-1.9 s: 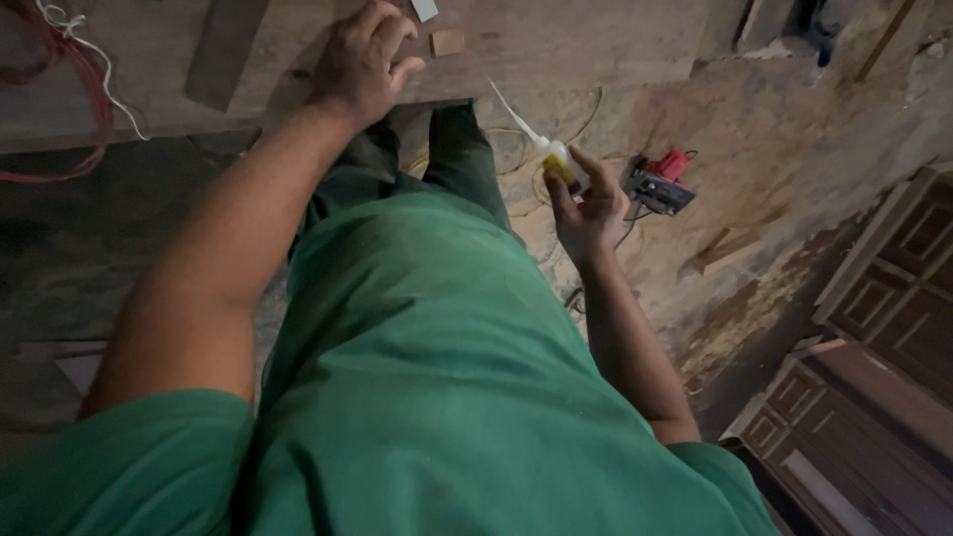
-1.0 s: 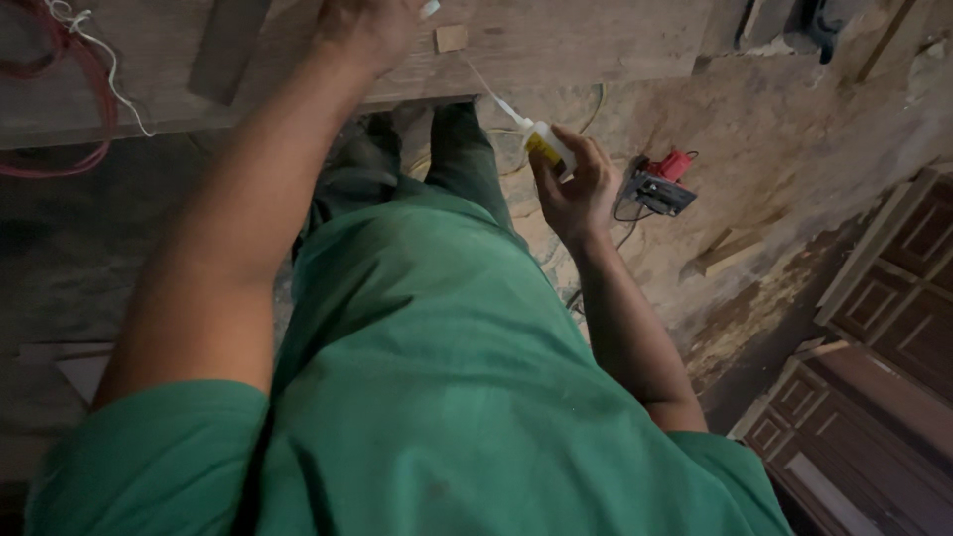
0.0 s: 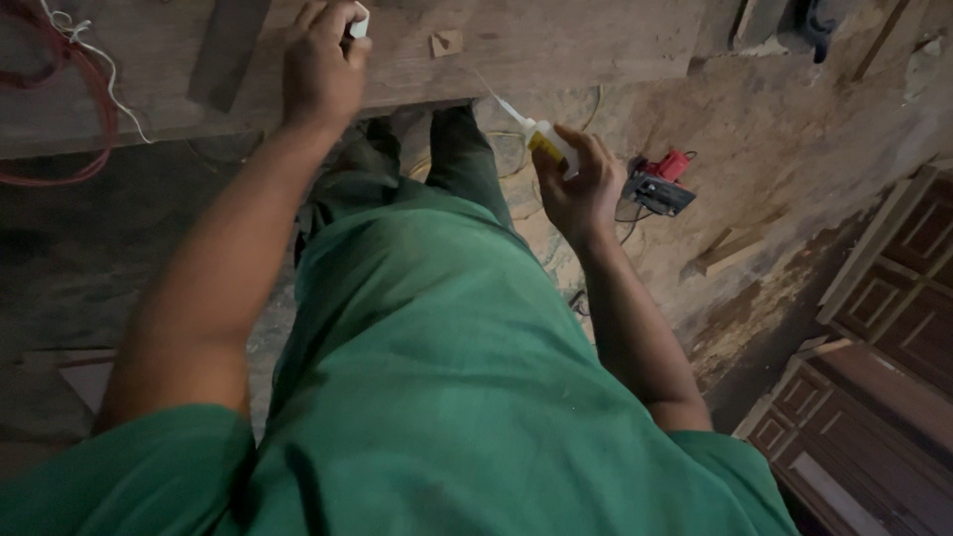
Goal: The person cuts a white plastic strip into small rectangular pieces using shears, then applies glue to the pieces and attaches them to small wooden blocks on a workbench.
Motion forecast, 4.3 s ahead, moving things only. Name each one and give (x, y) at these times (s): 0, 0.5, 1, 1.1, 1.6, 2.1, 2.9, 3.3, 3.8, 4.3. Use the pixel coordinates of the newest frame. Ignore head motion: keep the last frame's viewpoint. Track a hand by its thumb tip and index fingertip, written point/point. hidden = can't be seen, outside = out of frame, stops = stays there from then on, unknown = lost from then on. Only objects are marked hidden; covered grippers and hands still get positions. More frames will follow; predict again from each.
glue bottle with yellow label: (549, 146) (551, 148) (547, 149) (547, 150) (558, 149) (562, 145) (534, 149) (540, 149) (585, 100) outside
small white plastic rectangle: (359, 21) (348, 19) (338, 15) (339, 18) (327, 9) (342, 4) (411, 36) (408, 33) (398, 25) (417, 50)
left hand: (365, 39)/(358, 16) (372, 40)/(342, 9) (349, 33)/outside (348, 32)/outside (322, 19)/outside (318, 17)/outside (393, 34)/(399, 29) (390, 33)/(396, 32) (376, 24)/(383, 26) (397, 43)/(401, 46)
right hand: (538, 152)/(557, 130) (541, 153)/(558, 130) (533, 153)/(549, 130) (535, 153)/(551, 131) (546, 150)/(565, 128) (551, 150)/(565, 129) (520, 157)/(537, 127) (525, 155)/(542, 127) (587, 110)/(602, 75) outside

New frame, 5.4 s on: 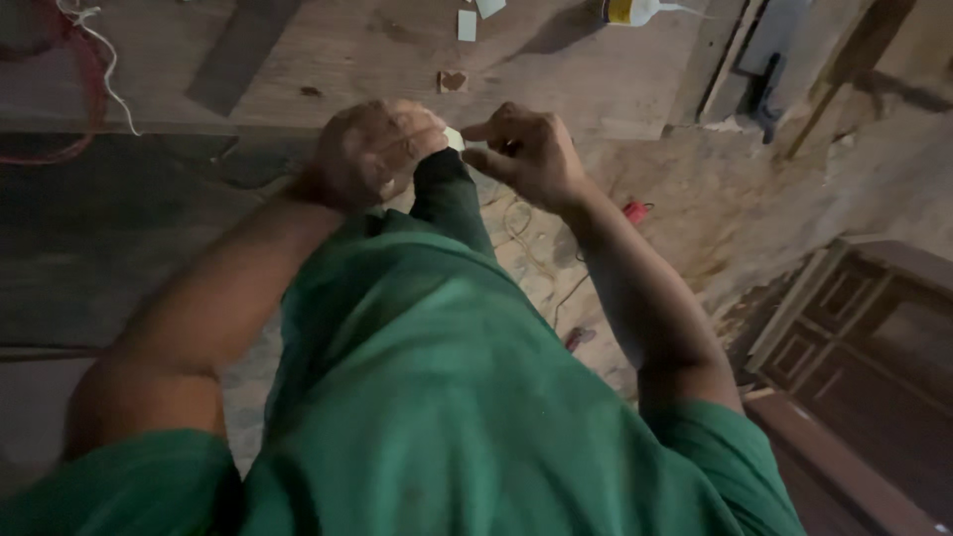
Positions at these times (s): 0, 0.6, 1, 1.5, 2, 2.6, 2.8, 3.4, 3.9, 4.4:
small white plastic rectangle: (453, 138) (465, 83) (458, 81) (456, 82) (459, 86) (461, 75) stops
left hand: (426, 144)/(439, 139) (438, 104)/(438, 61) (439, 98)/(445, 65) (439, 91)/(446, 70) (445, 80)/(445, 74) (445, 89)/(435, 51) (451, 85)/(440, 57) (439, 57)/(440, 59) (446, 81)/(437, 61) (448, 75)/(440, 63)
right hand: (469, 159)/(466, 139) (481, 95)/(479, 74) (472, 92)/(470, 71) (471, 92)/(467, 71) (476, 95)/(470, 75) (466, 84)/(476, 85) (466, 84)/(476, 90) (469, 78)/(468, 82) (465, 81)/(471, 84) (466, 77)/(475, 88)

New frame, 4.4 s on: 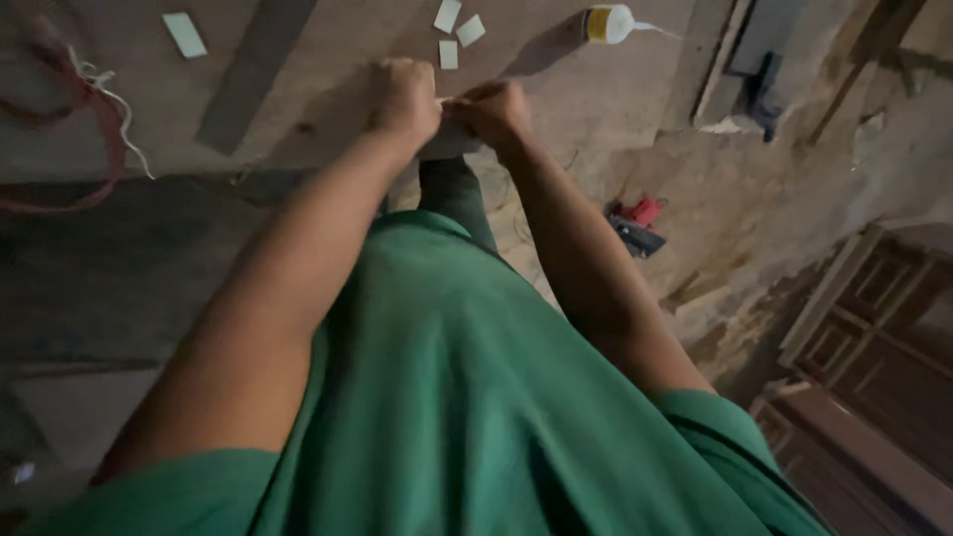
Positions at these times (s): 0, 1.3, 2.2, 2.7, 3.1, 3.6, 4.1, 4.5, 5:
glue bottle with yellow label: (608, 24) (608, 24) (624, 32) (616, 128) (603, 144) (567, 154) (548, 153) stops
small white plastic rectangle: (444, 100) (496, 126) hidden hidden hidden hidden hidden hidden hidden
small wooden block: (445, 104) (490, 123) hidden hidden (425, 97) stops
small white plastic rectangle: (447, 15) (447, 15) (447, 15) (451, 16) (409, 17) (366, 66) (370, 65) stops
left hand: (432, 99)/(424, 88) (461, 140)/(483, 130) (454, 62)/(437, 24) (442, 10)/(430, 0) (395, 25)/(380, 11) (366, 75)/(343, 55) (367, 78)/(347, 73) (369, 91)/(346, 76) (369, 90)/(349, 72)
right hand: (449, 100)/(460, 109) (596, 166)/(598, 179) (596, 34)/(622, 6) (600, 143)/(611, 97) (602, 148)/(598, 118) (560, 160)/(565, 138) (547, 156)/(546, 142) (556, 161)/(545, 147) (553, 162)/(541, 151)

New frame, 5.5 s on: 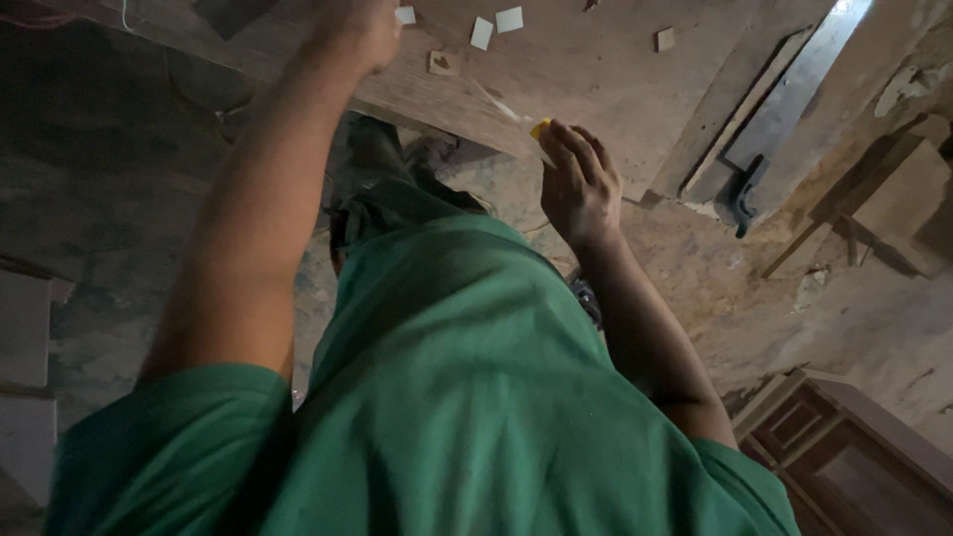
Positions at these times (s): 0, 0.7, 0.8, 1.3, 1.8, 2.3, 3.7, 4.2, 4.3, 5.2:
glue bottle with yellow label: (546, 140) (550, 139) (549, 138) (547, 140) (552, 151) (549, 143) (615, 167) (614, 169) (609, 171) (661, 79)
small white plastic rectangle: (405, 15) (406, 22) (407, 22) (407, 21) (410, 29) (408, 23) (475, 55) (489, 63) (489, 63) (495, 75)
left hand: (395, 19)/(383, 10) (401, 24)/(392, 17) (400, 22)/(391, 13) (398, 22)/(389, 12) (398, 19)/(388, 12) (400, 22)/(388, 1) (463, 64)/(465, 73) (472, 72)/(478, 83) (473, 70)/(479, 82) (473, 75)/(472, 89)
right hand: (553, 153)/(545, 132) (557, 156)/(548, 134) (559, 157)/(549, 133) (556, 160)/(547, 136) (561, 165)/(550, 143) (558, 162)/(548, 139) (605, 179)/(617, 164) (610, 184)/(613, 173) (606, 182)/(611, 173) (643, 88)/(670, 85)

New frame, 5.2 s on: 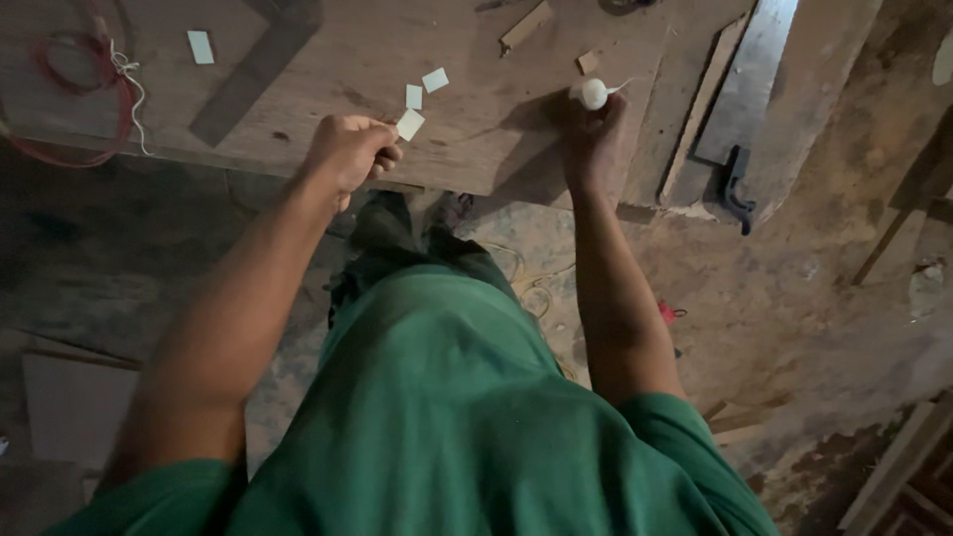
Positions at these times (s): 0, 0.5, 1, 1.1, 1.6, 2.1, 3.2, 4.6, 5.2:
small white plastic rectangle: (410, 124) (444, 147) (474, 131) (474, 126) (440, 119) (383, 123) (382, 128) hidden (392, 124)
left hand: (391, 128)/(398, 140) (422, 141)/(420, 147) (445, 137)/(456, 124) (448, 127)/(453, 119) (370, 120)/(373, 99) (355, 139)/(363, 107) (364, 134)/(370, 116) (375, 132)/(363, 75) (388, 133)/(363, 61)
right hand: (573, 107)/(603, 98) (559, 126)/(559, 115) (496, 142)/(489, 128) (495, 140)/(492, 124) (449, 133)/(448, 111) (390, 131)/(377, 108) (388, 134)/(382, 114) (393, 113)/(415, 121) (404, 122)/(409, 120)

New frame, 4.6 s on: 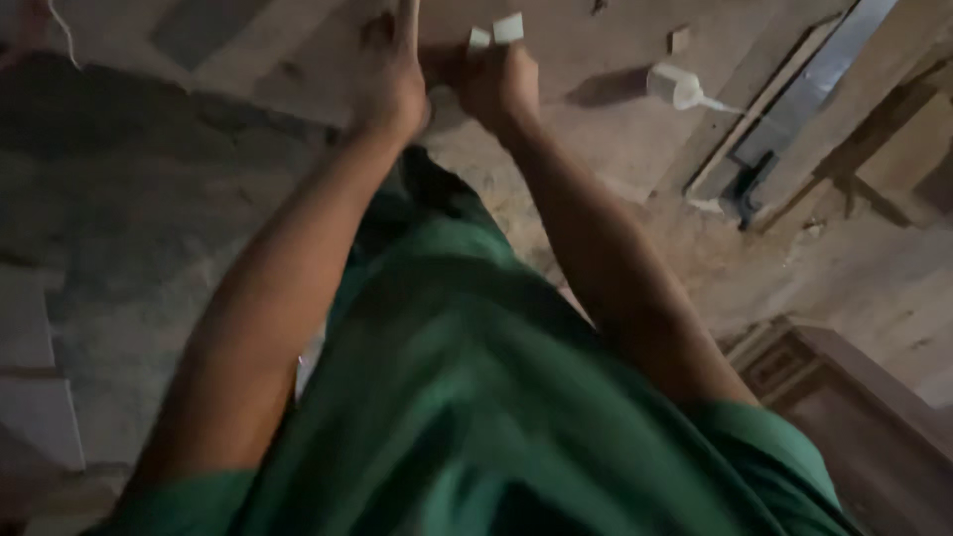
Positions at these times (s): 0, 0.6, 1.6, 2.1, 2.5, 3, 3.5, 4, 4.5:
small wooden block: hidden hidden hidden hidden hidden (564, 271) (618, 347) (606, 284) (538, 229)
small white plastic rectangle: hidden (435, 58) (461, 101) (496, 157) (528, 208) (573, 280) (632, 368) (616, 303) (543, 243)
left hand: (404, 57)/outside (419, 60)/outside (464, 124)/(450, 132) (437, 112)/(451, 59) (401, 152)/(420, 107) (541, 279)/(562, 248) (630, 372)/(653, 370) (606, 319)/(608, 287) (537, 253)/(533, 226)
right hand: (445, 49)/(465, 60) (456, 64)/(458, 58) (471, 259)/(473, 215) (514, 231)/(548, 177) (529, 236)/(565, 188) (572, 289)/(640, 211) (610, 332)/(690, 255) (617, 291)/(673, 209) (579, 238)/(596, 160)

